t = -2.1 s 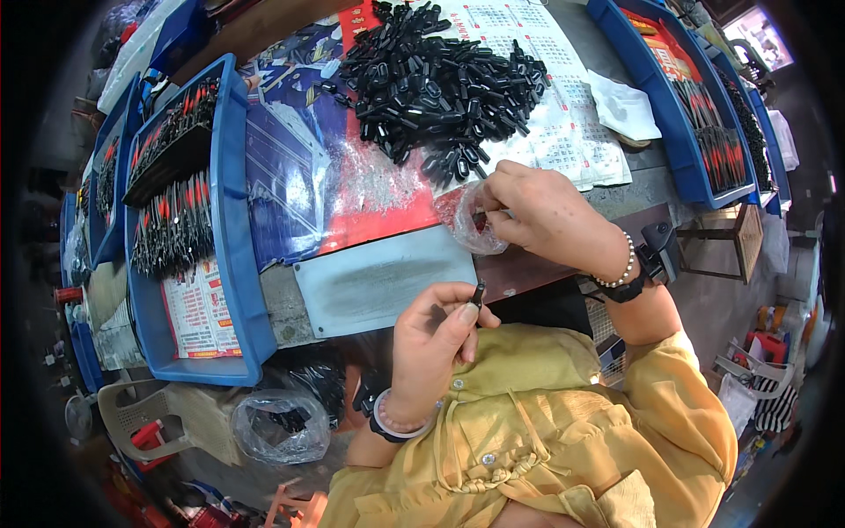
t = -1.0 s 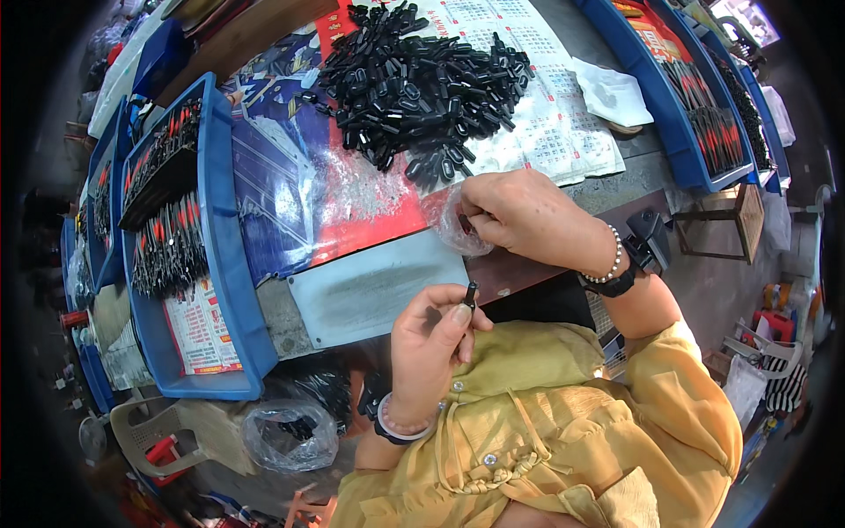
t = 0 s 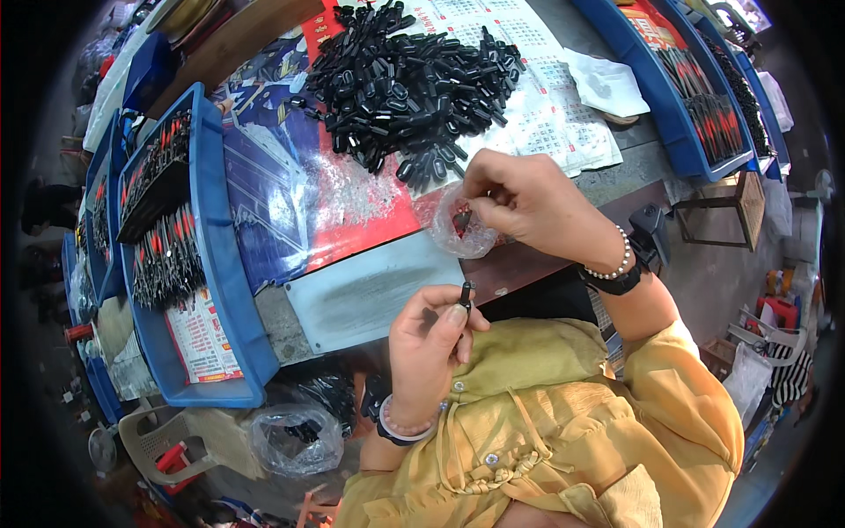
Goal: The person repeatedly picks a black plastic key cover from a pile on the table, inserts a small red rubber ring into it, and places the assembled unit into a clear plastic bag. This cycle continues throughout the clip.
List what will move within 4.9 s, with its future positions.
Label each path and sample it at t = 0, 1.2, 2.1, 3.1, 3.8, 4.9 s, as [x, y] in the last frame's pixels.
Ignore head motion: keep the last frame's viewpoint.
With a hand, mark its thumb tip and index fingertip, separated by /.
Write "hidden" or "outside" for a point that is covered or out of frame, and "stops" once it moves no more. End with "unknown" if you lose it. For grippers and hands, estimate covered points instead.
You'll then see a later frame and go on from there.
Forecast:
black plastic key cover: [465, 297] [468, 292] [472, 287] [447, 294] [459, 296] hidden
small red rubber ring: hidden [469, 272] hidden [448, 292] [459, 297] hidden
left hand: [456, 307]/[464, 293] [456, 304]/[459, 293] [473, 301]/[463, 273] [421, 292]/[433, 282] [449, 303]/[458, 279] [480, 319]/[481, 295]
right hand: [480, 207]/[477, 194] [477, 266]/[467, 266] [490, 284]/[498, 275] [468, 296]/[464, 290] [476, 252]/[469, 249] [512, 308]/[505, 302]

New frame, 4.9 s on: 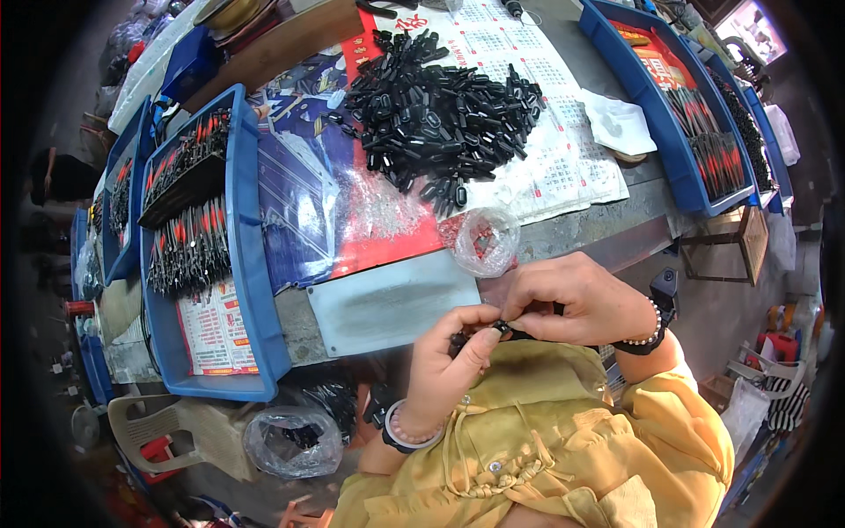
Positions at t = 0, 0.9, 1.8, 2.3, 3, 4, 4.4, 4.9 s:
black plastic key cover: [498, 327] [477, 319] [487, 313] [488, 315] hidden [486, 313] stops
small red rubber ring: hidden hidden hidden hidden hidden [485, 229] [490, 243] [486, 294]
left hand: [492, 333]/[494, 311] [469, 329]/[479, 315] [479, 323]/[489, 310] [479, 323]/[489, 311] unknown
right hand: [523, 322]/[517, 316] [485, 246]/[489, 239] [501, 240]/[491, 239] [485, 246]/[482, 239] [494, 240]/[481, 235] [496, 224]/[493, 230] [500, 240]/[489, 236] [495, 283]/[487, 286]

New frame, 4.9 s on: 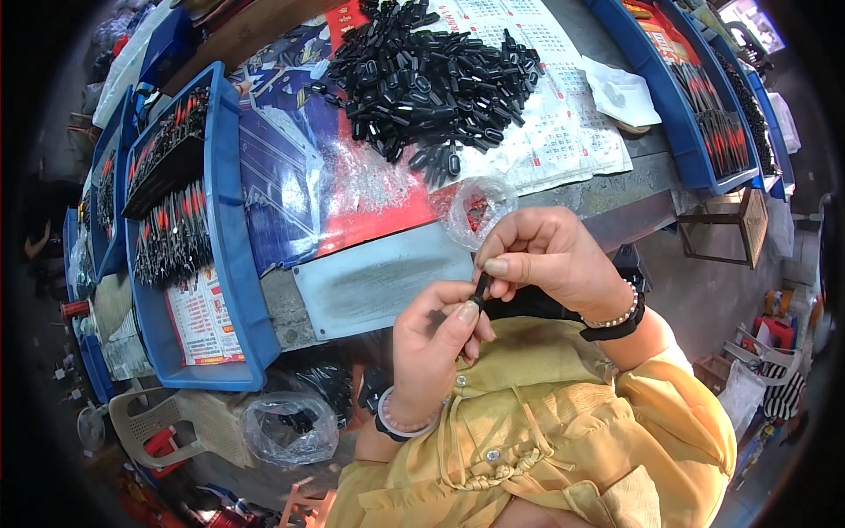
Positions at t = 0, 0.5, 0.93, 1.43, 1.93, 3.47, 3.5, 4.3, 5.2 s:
black plastic key cover: [479, 290] [485, 309] [485, 308] [480, 303] [476, 299] hidden hidden hidden hidden
black plastic key cover: hidden hidden hidden hidden hidden [502, 226] [497, 245] [460, 287] [473, 280]
small red rubber ring: [483, 271] [483, 276] [482, 281] [481, 287] [476, 295] hidden hidden hidden hidden
left hand: [467, 306]/[478, 294] [479, 320]/[478, 300] [489, 321]/[475, 283] [477, 324]/[459, 287] [468, 316]/[453, 294] [449, 273]/[455, 267] [458, 275]/[461, 268] [452, 304]/[453, 296] [462, 294]/[465, 291]
right hand: [492, 259]/[484, 262] [502, 298]/[502, 291] [500, 295]/[502, 284] [498, 299]/[496, 280] [490, 303]/[489, 292] [517, 236]/[502, 217] [512, 245]/[499, 230] [480, 220]/[483, 211] [490, 200]/[481, 202]

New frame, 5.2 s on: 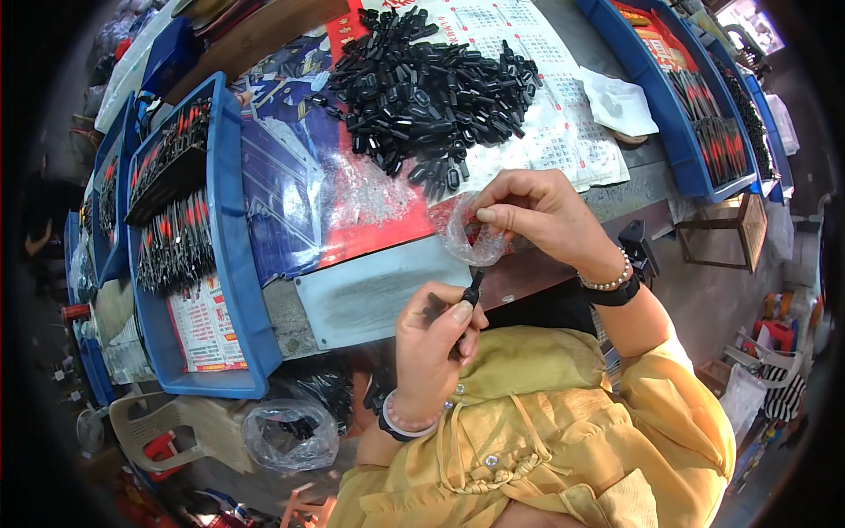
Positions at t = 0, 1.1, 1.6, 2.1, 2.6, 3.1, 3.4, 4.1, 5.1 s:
black plastic key cover: [471, 292] [473, 298] [472, 311] [479, 301] [481, 311] [474, 305] [472, 307] [458, 307] [300, 424]
small red rubber ring: [474, 215] [483, 274] [480, 299] [486, 289] [482, 289] [478, 289] [478, 291] [458, 305] hidden
left hand: [460, 306]/[463, 302] [464, 313]/[461, 312] [467, 320]/[464, 323] [473, 316]/[470, 319] [471, 320]/[469, 324] [458, 309]/[467, 312] [469, 321]/[452, 285] [451, 319]/[443, 304] [289, 427]/[293, 410]
right hand: [488, 213]/[479, 216] [494, 268]/[478, 263] [490, 303]/[486, 292] [492, 304]/[493, 293] [483, 299]/[478, 301] [484, 301]/[488, 274] [484, 298]/[485, 278] [475, 312]/[469, 302] [346, 413]/[333, 405]

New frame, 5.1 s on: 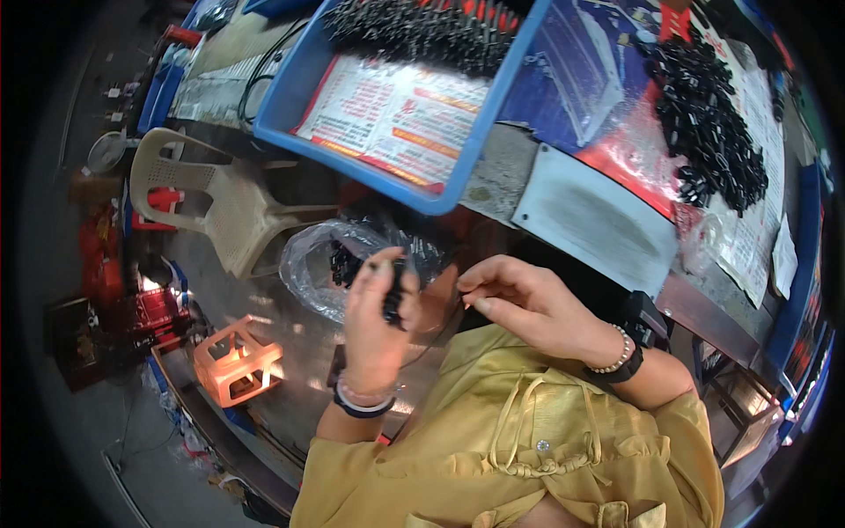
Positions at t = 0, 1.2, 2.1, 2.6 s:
right hand: [484, 301]/[469, 282] [613, 367]/[594, 356] [652, 350]/[641, 340] [656, 348]/[650, 336]

